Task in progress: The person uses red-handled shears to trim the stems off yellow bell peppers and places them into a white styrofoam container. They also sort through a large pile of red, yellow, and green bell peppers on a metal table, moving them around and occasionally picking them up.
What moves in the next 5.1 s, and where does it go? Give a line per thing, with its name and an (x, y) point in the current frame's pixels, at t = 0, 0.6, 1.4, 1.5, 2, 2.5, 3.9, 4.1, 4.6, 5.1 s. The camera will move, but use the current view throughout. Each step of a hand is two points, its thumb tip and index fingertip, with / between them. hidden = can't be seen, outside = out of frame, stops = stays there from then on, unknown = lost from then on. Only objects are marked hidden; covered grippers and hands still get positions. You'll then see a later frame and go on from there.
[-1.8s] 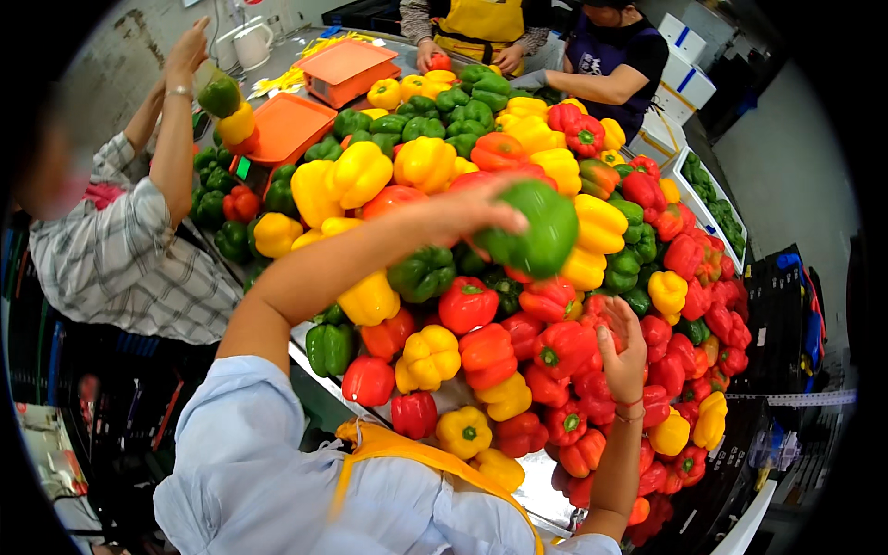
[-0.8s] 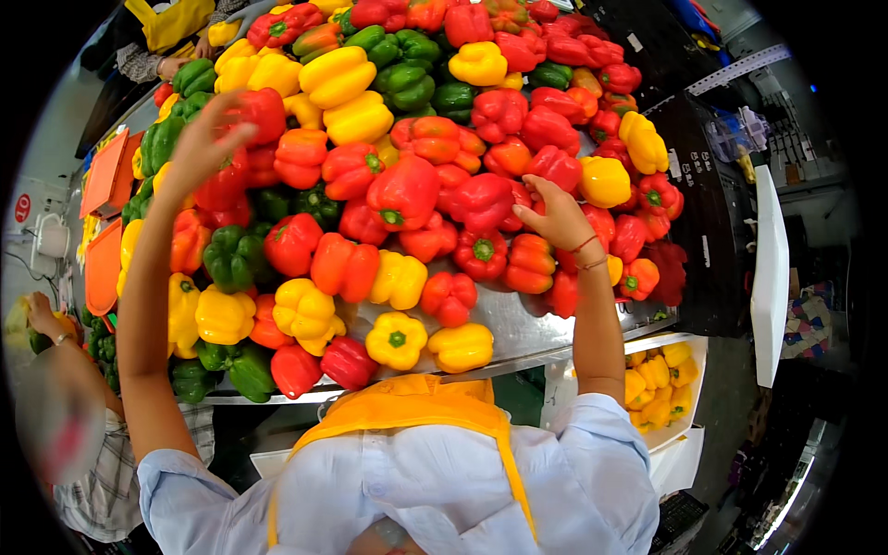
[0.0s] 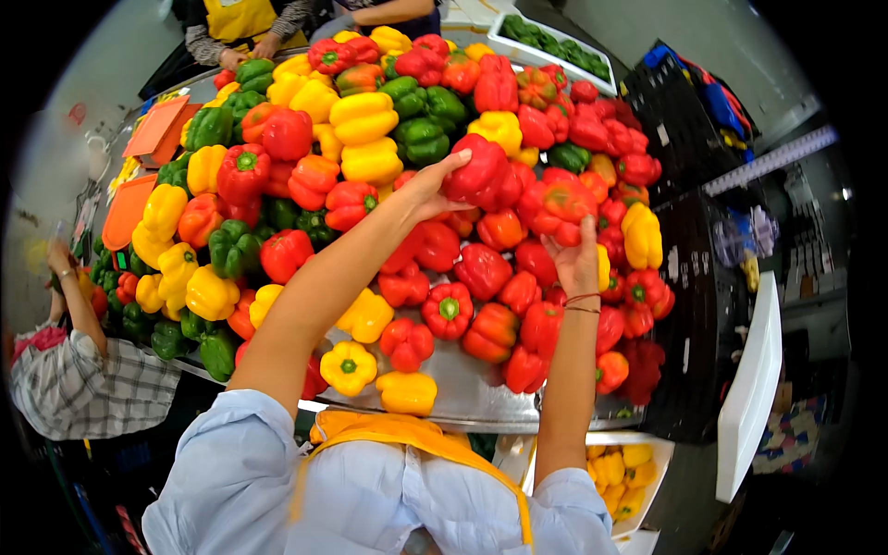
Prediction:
red bell pepper: (476, 169) (497, 153) (439, 77) (379, 48) (256, 64) (286, 61) hidden hidden hidden hidden
orange-red bell pepper: (559, 205) (520, 195) (458, 137) (409, 100) (268, 84) (281, 82) hidden hidden hidden hidden
red bell pepper: hidden hidden hidden hidden hidden hidden (547, 221) (549, 220) (553, 227) (564, 235)
red bell pepper: hidden hidden hidden hidden hidden hidden (538, 324) (542, 326) (536, 276) (543, 283)
left hand: (465, 157)/(472, 166) (484, 121)/(487, 152) (384, 45)/(431, 65) (319, 28)/(368, 41) (235, 47)/(245, 62) (279, 65)/(263, 49) (542, 229)/(560, 185) (559, 215)/(551, 197) (574, 217)/(544, 218) (573, 220)/(560, 237)
right hand: (581, 219)/(570, 206) (524, 194)/(543, 189) (460, 146)/(488, 115) (410, 108)/(433, 81) (265, 67)/(274, 67) (271, 90)/(305, 62) (528, 343)/(571, 304) (529, 342)/(574, 311) (543, 289)/(553, 279) (548, 295)/(559, 280)

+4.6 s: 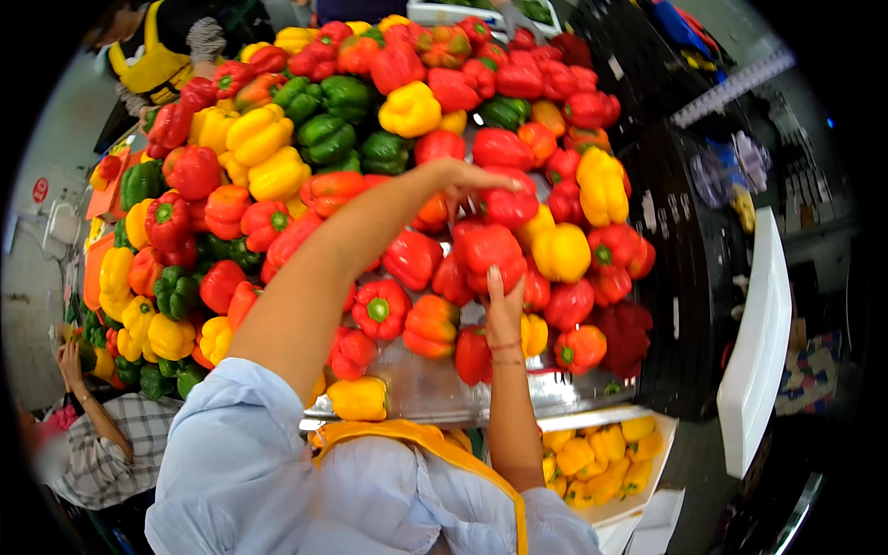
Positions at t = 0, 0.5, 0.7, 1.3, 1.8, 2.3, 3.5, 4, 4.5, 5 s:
red bell pepper: (508, 198) (520, 205) (505, 215) (467, 193) (187, 147) (161, 132) (265, 275) (304, 303) stops
red bell pepper: (490, 257) (498, 263) (486, 269) (441, 263) (189, 218) (179, 165) (387, 283) (379, 282) (372, 268) (384, 254)
left hand: (525, 184)/(501, 189) (524, 187)/(519, 208) (510, 193)/(516, 211) (459, 171)/(479, 171) (163, 140)/(199, 125) (132, 137)/(155, 129) (256, 268)/(253, 242) (313, 312)/(294, 283) (318, 313)/(289, 283) (322, 318)/(296, 282)
right hand: (496, 271)/(513, 257) (501, 278)/(519, 257) (495, 281)/(516, 257) (473, 259)/(496, 224) (204, 200)/(229, 147) (183, 140)/(186, 130) (409, 264)/(424, 243) (385, 277)/(415, 249) (372, 271)/(414, 231) (456, 332)/(465, 323)

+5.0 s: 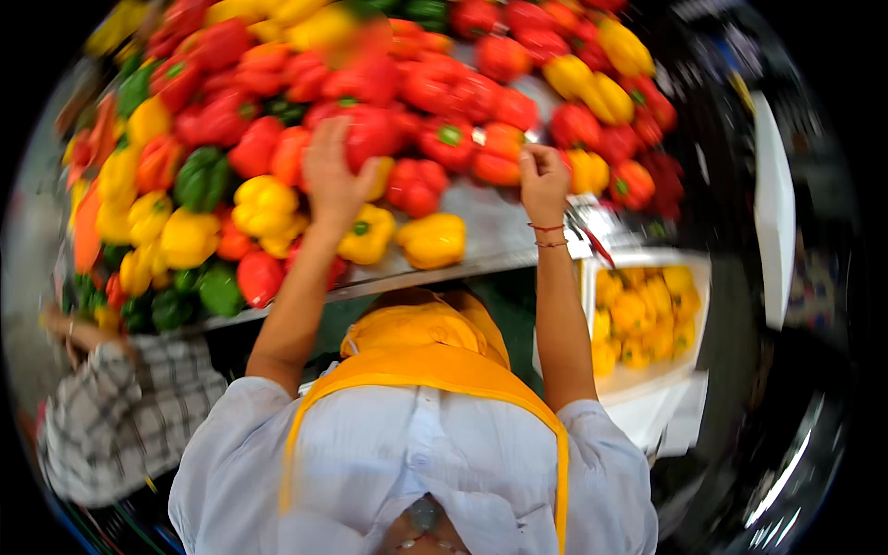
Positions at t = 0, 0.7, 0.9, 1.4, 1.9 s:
red bell pepper: (364, 136) (440, 179) (497, 208) stops
red-handled shears: (584, 226) (584, 226) (585, 213) (650, 260) (638, 365)
left hand: (376, 158)/(347, 118) (435, 190)/(430, 151) (478, 223)/(500, 190) (555, 273)/(560, 244) (596, 361)/(605, 357)
right hand: (519, 154)/(524, 147) (606, 292)/(610, 284) (574, 233)/(582, 224) (638, 273)/(634, 268) (625, 370)/(617, 362)

